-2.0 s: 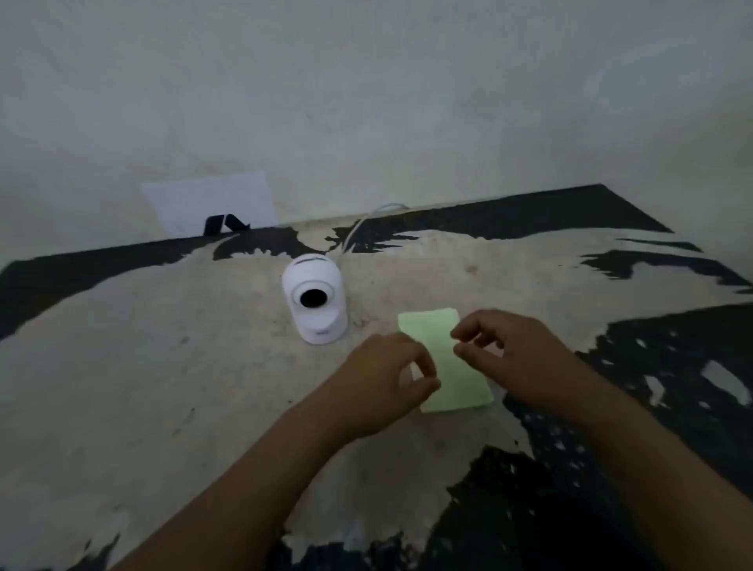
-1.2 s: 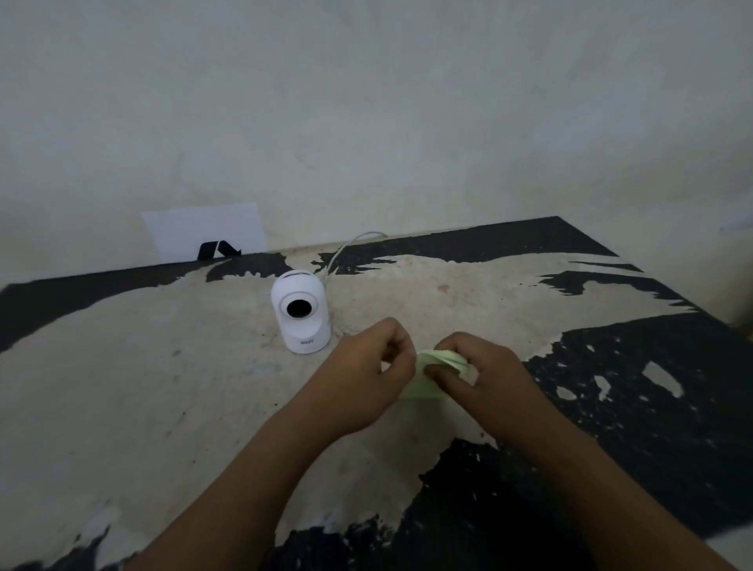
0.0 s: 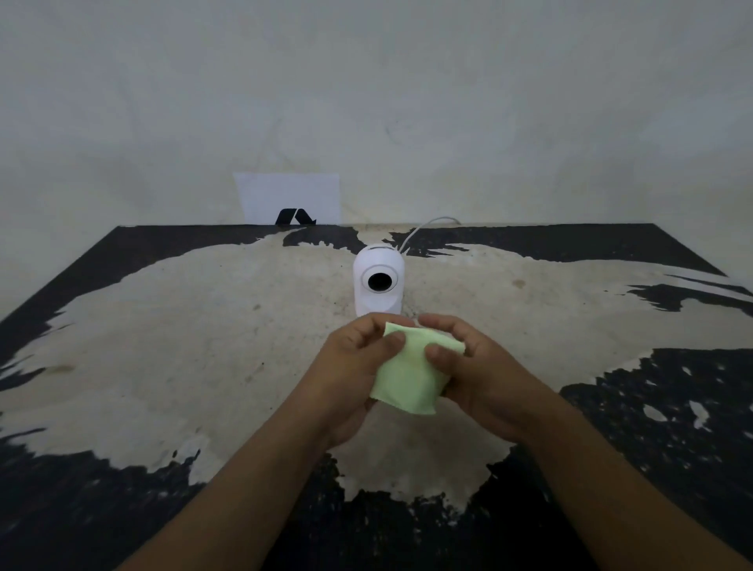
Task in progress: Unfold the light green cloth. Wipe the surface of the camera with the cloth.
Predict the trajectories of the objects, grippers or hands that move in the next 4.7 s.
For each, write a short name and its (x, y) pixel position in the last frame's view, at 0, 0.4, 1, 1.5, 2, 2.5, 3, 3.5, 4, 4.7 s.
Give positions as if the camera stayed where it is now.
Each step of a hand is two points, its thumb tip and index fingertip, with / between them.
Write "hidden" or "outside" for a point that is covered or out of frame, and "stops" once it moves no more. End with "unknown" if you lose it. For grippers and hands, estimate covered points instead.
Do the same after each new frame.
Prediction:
light green cloth: (413, 369) (435, 283) (400, 261) (397, 242) (399, 239) (397, 326) (372, 323) (346, 288) (351, 274) (353, 263)
left hand: (401, 338)/(416, 332) (365, 311)/(340, 276) (390, 309)/(355, 270) (389, 310)/(355, 270) (387, 313)/(355, 271) (388, 310)/(357, 275) (356, 312)/(364, 313) (357, 296)/(351, 285) (376, 283)/(371, 262) (356, 270)/(363, 249)
right hand: (418, 349)/(412, 332) (446, 273)/(445, 273) (387, 254)/(397, 243) (393, 241)/(395, 245) (383, 235)/(385, 243) (402, 316)/(389, 323) (378, 307)/(375, 299) (395, 256)/(394, 253) stops

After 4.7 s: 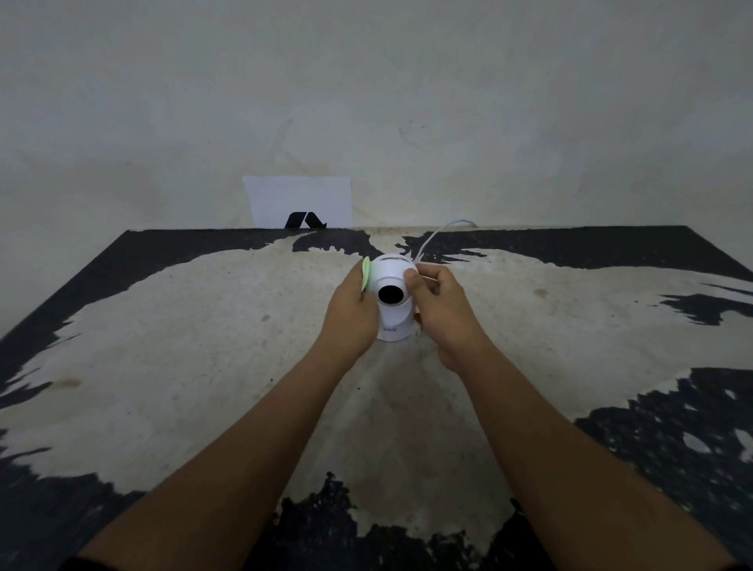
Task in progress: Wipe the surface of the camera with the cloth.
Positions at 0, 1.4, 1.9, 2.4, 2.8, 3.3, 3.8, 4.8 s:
light green cloth: (366, 274) (379, 263) (372, 268) (365, 272) (391, 271) (408, 262) (422, 328) (398, 327)
left hand: (369, 283)/(377, 259) (406, 331)/(364, 284) (405, 328)/(366, 283) (407, 333)/(368, 288) (385, 320)/(368, 294) (405, 332)/(368, 283) (373, 332)/(361, 292) (397, 304)/(363, 287)
right hand: (409, 271)/(410, 270) (385, 279)/(384, 266) (374, 249)/(374, 254) (342, 257)/(369, 283) (356, 284)/(382, 255) (383, 259)/(392, 276) (429, 314)/(417, 318) (394, 261)/(394, 255)

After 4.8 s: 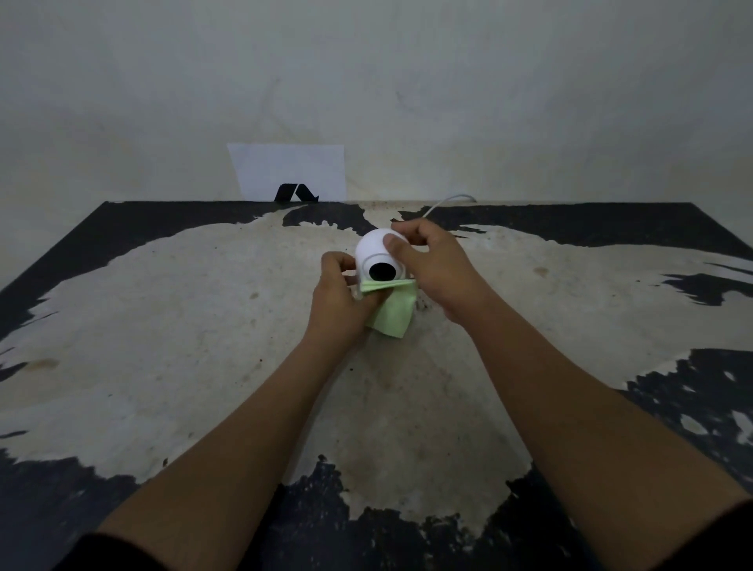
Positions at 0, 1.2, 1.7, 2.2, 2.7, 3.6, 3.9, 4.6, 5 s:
light green cloth: (393, 306) (403, 309) (370, 309) (392, 316) (376, 305) (410, 308) (358, 312) (391, 319) (398, 310)
left hand: (392, 282)/(357, 264) (407, 291)/(360, 264) (360, 295)/(350, 302) (365, 292)/(370, 294) (359, 238)/(378, 226) stops
right hand: (390, 237)/(390, 230) (390, 238)/(389, 229) (387, 237)/(392, 229) (400, 317)/(409, 317) (383, 302)/(414, 269) (418, 295)/(408, 274) (368, 300)/(404, 276) (410, 297)/(409, 277) (420, 302)/(410, 297)

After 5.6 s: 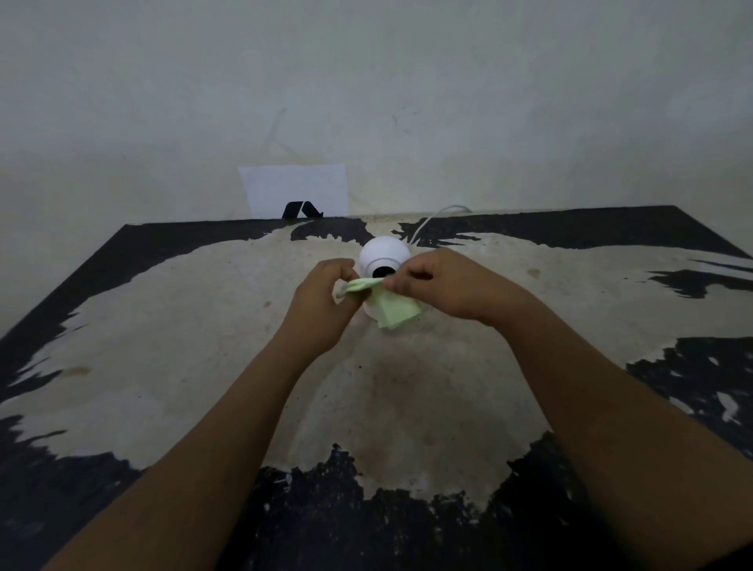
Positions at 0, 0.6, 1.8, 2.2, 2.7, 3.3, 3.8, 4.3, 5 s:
light green cloth: (389, 301) (390, 273) (390, 295) (395, 277) (378, 301) (394, 250) (413, 191) (372, 234) (381, 232)
left hand: (363, 289)/(357, 288) (379, 260)/(358, 257) (386, 277)/(364, 256) (389, 261)/(363, 257) (370, 276)/(363, 257) (378, 235)/(372, 245) (370, 231)/(361, 228) (374, 240)/(347, 222) (377, 241)/(374, 202)
right hand: (385, 271)/(395, 290) (392, 239)/(388, 240) (391, 238)/(391, 244) (391, 239)/(391, 243) (392, 238)/(391, 243) (403, 234)/(398, 225) (421, 209)/(424, 209) (378, 198)/(366, 250) (408, 207)/(395, 200)

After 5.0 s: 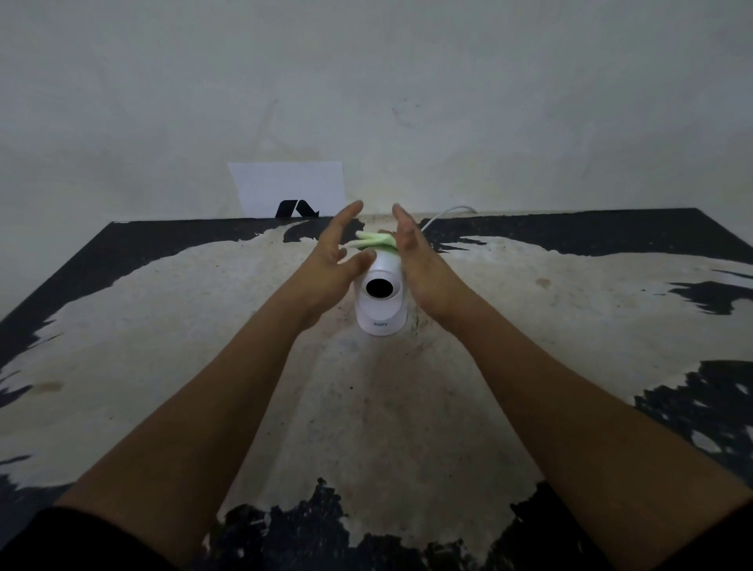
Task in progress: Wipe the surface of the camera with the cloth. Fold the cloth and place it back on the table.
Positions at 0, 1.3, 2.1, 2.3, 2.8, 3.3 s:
light green cloth: (375, 241) (355, 324) (388, 413) (406, 428) (506, 412) (480, 372)
left hand: (371, 250)/(369, 207) (339, 316)/(349, 331) (374, 398)/(389, 401) (382, 412)/(405, 426) (445, 392)/(459, 378) (381, 384)/(379, 362)
right hand: (405, 216)/(393, 204) (391, 258)/(399, 253) (401, 381)/(397, 374) (422, 407)/(425, 382) (559, 361)/(558, 342) (457, 316)/(450, 319)

